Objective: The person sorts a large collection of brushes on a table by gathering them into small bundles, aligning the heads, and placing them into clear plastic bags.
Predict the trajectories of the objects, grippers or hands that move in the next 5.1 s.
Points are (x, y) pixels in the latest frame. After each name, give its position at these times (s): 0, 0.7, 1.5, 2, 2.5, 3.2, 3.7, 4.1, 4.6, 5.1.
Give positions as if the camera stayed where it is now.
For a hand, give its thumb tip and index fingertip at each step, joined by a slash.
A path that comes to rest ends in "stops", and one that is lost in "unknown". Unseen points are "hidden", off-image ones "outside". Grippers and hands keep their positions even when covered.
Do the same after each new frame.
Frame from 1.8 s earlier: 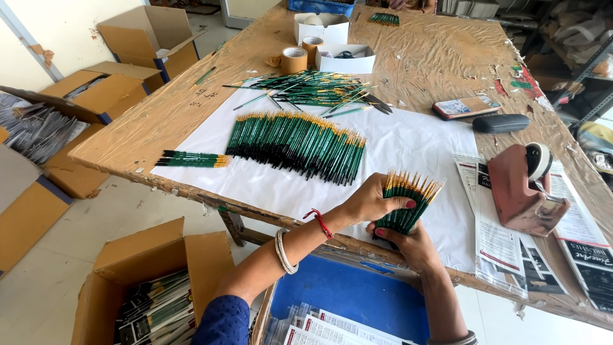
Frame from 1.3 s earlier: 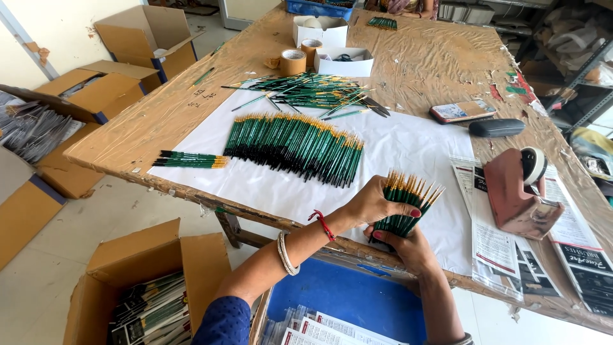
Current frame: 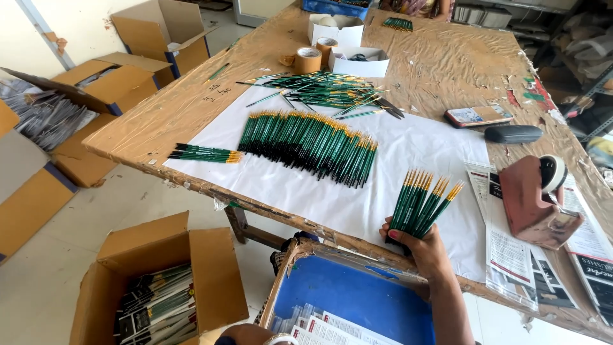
bunch of green paintbrushes: (416, 211) (416, 208) (425, 211) (427, 211) (425, 211) (441, 202) (453, 214) (462, 224) (419, 204) (412, 197)
small bundle of green paintbrushes: hidden hidden (379, 185) (385, 190) (390, 197) (354, 203) (249, 176) (250, 170) (249, 168) (235, 162)
left hand: outside/(362, 341) (406, 195)/(401, 192) (389, 170)/(395, 180) (400, 173)/(402, 180) (407, 177)/(411, 180) (372, 203)/(366, 203) (272, 192)/(248, 176) (270, 185)/(258, 164) (279, 181)/(272, 153) (419, 221)/(413, 210)
right hand: (392, 233)/(391, 222) (391, 230)/(390, 216) (394, 225)/(388, 209) (393, 227)/(388, 210) (391, 229)/(388, 216) (417, 214)/(407, 217) unknown

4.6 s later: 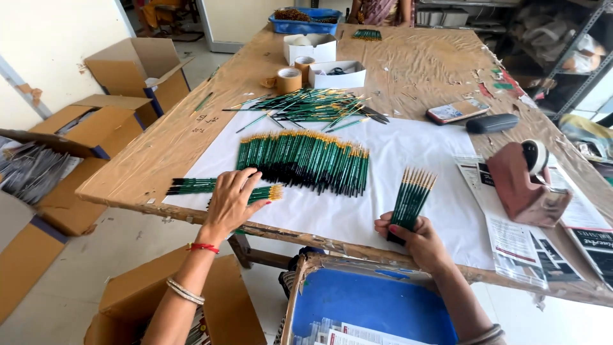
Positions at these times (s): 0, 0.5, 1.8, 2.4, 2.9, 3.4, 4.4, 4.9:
bunch of green paintbrushes: (409, 205) (402, 200) (396, 201) (380, 192) (370, 184) (297, 192) (291, 195) (291, 197)
a few green paintbrushes: hidden hidden hidden (407, 201) (408, 207) (392, 173) (375, 168) (374, 202)
left hand: (275, 203)/(264, 177) (412, 222)/(405, 212) (399, 186)/(395, 185) (388, 175)/(390, 176) (381, 175)/(381, 185) (309, 182)/(307, 208) (303, 182)/(303, 203) (305, 186)/(305, 207)
right hand: (394, 224)/(386, 218) (384, 223)/(381, 220) (383, 222)/(374, 211) (379, 222)/(372, 211) (377, 224)/(369, 213) (376, 168)/(381, 175) (370, 168)/(373, 172) (364, 227)/(357, 224)

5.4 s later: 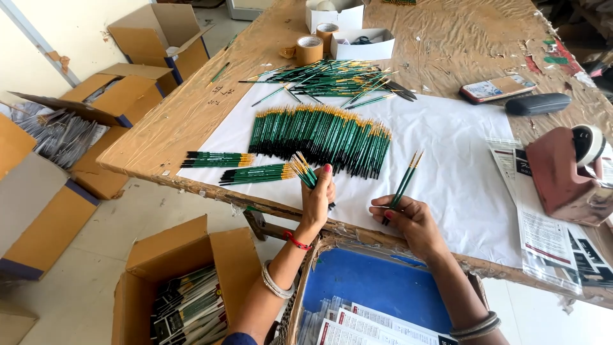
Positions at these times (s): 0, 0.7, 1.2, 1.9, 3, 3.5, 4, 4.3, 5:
bunch of green paintbrushes: (310, 178) (355, 173) (320, 182) (315, 180) (303, 180) stops
bunch of green paintbrushes: hidden hidden hidden (396, 152) (437, 191) (433, 189) (430, 188) stops
left hand: (326, 168)/(323, 190) (376, 170)/(371, 188) (338, 196)/(314, 180) (332, 193)/(315, 171) (436, 213)/(428, 215) (438, 219)/(439, 206) (432, 212)/(434, 209) (430, 216)/(434, 210) (430, 218)/(437, 210)
right hand: (388, 212)/(378, 203) (386, 211)/(383, 194) (397, 210)/(393, 202) (382, 143)/(398, 150) (415, 212)/(409, 209) (412, 217)/(407, 210) (412, 215)/(408, 206) (409, 217)/(405, 209) (409, 220)/(406, 212)

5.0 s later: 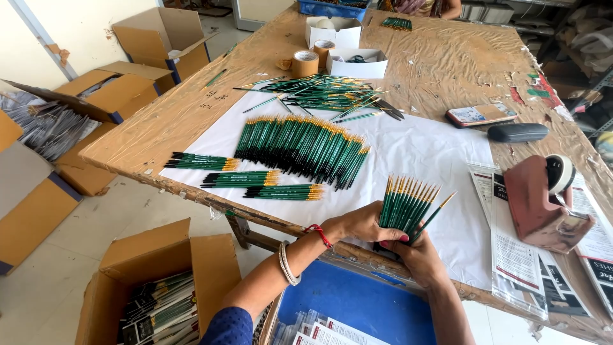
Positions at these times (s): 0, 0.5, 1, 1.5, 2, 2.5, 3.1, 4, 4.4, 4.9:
bunch of green paintbrushes: (404, 212) (404, 212) (403, 212) (399, 210) (404, 216) (414, 211) (413, 208) (416, 212) (419, 212) (426, 218)
single green paintbrush: hidden hidden hidden (419, 212) (371, 136) hidden hidden hidden hidden hidden
left hand: (404, 239)/(412, 232) (406, 241)/(408, 234) (406, 236)/(415, 228) (410, 233)/(411, 228) (357, 138)/(371, 134) (353, 114)/(364, 110) (403, 199)/(403, 191) (407, 196)/(403, 197) (391, 180)/(392, 188) (410, 202)/(409, 197)
right hand: (386, 240)/(383, 232) (384, 240)/(382, 232) (382, 240)/(379, 233) (381, 237)/(385, 224) (384, 239)/(377, 232) (393, 228)/(385, 226) (388, 228)/(384, 219) (391, 229)/(386, 217) (390, 228)/(383, 213) (396, 233)/(390, 219)

